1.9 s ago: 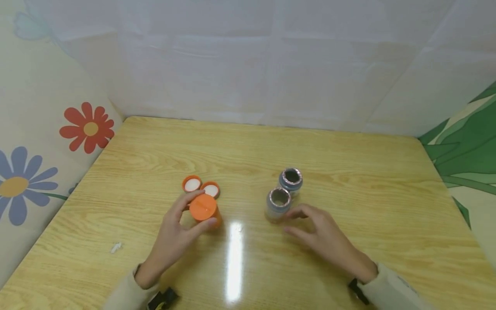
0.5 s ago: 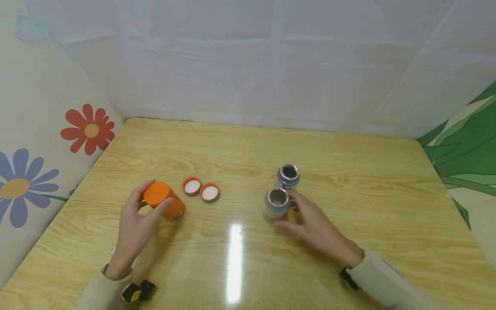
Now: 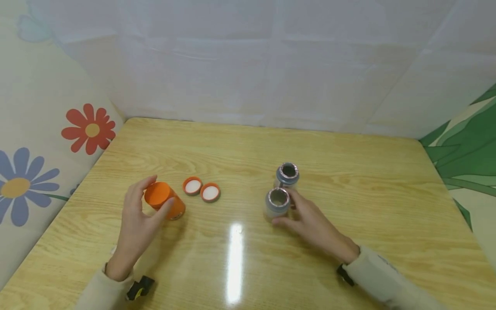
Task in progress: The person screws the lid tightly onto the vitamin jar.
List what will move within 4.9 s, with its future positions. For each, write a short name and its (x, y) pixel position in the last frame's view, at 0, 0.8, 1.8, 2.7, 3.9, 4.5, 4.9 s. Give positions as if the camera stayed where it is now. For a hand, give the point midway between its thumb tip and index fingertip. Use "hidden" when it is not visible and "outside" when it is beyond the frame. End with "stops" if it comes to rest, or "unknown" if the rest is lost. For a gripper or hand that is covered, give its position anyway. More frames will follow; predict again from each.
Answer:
gray lid with orange inside: (210, 193) (210, 193) (210, 193) (211, 192) (211, 190) (217, 193) (221, 194)
gray vitamin jar: (277, 204) hidden (278, 207) (278, 216) (278, 217) (276, 223) (276, 224)
left hand: (163, 190) (188, 181) (222, 188) (219, 190) (215, 191) (221, 195) (224, 196)

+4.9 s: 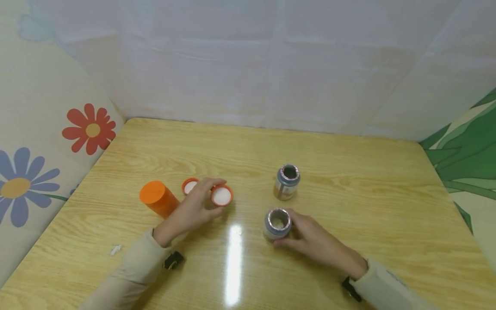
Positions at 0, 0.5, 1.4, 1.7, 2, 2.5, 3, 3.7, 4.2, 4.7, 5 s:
gray lid with orange inside: (222, 195) (226, 199) (228, 204) (231, 207) (231, 207) (235, 211) (236, 212) (242, 217) (242, 219) (249, 225) (255, 233)
gray vitamin jar: (277, 226) (278, 230) (278, 234) (278, 236) (277, 236) (276, 239) (274, 242) (273, 245) (272, 246) (270, 248) (269, 252)
left hand: (225, 198) (230, 201) (233, 205) (233, 211) (235, 211) (238, 215) (239, 217) (246, 222) (247, 224) (254, 230) (259, 239)

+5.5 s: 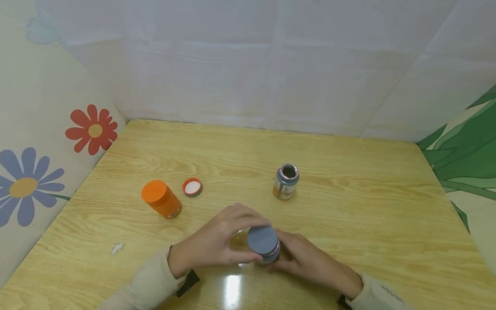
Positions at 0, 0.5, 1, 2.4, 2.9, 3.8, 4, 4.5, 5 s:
left hand: (268, 246) (270, 248) (271, 249) (275, 248) (274, 251) (275, 251) (280, 254) (278, 252) (278, 251)

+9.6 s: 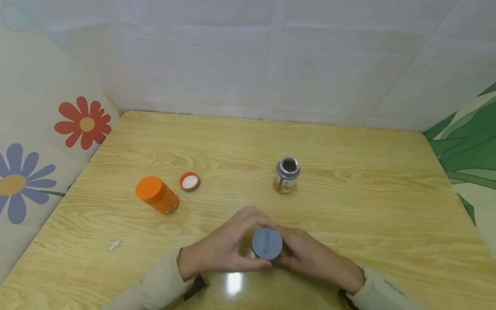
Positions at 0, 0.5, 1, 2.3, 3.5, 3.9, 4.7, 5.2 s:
gray lid with orange inside: (267, 244) (267, 246) (266, 243) (267, 244) (267, 243) (266, 244) (263, 230) (255, 204)
gray vitamin jar: (266, 257) (265, 260) (266, 257) (266, 257) (266, 257) (266, 257) (265, 244) (256, 218)
left hand: (275, 251) (278, 255) (274, 252) (276, 254) (275, 252) (274, 249) (271, 236) (262, 206)
right hand: (265, 246) (267, 248) (266, 249) (264, 245) (264, 244) (264, 246) (268, 239) (279, 216)

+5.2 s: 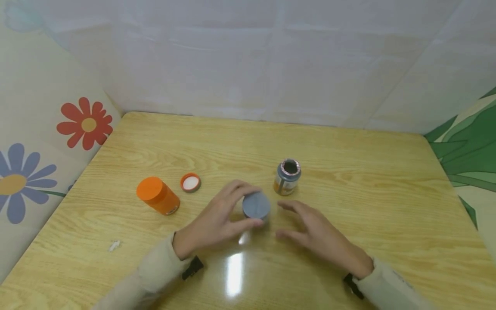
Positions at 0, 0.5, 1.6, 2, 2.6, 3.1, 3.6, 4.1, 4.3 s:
orange bottle: (158, 195) (158, 195) (158, 195) (158, 195) (158, 195) (158, 195) (158, 195) (147, 191) (144, 191)
gray lid with orange inside: (256, 206) (251, 190) (246, 170) stops
gray vitamin jar: (257, 220) (252, 204) (247, 182) stops
left hand: (263, 208) (258, 191) (252, 169) (250, 167) (235, 162) (224, 161) (217, 163) (211, 168) (209, 172)
right hand: (279, 218) (289, 203) (299, 183) (297, 181) (289, 177) stops

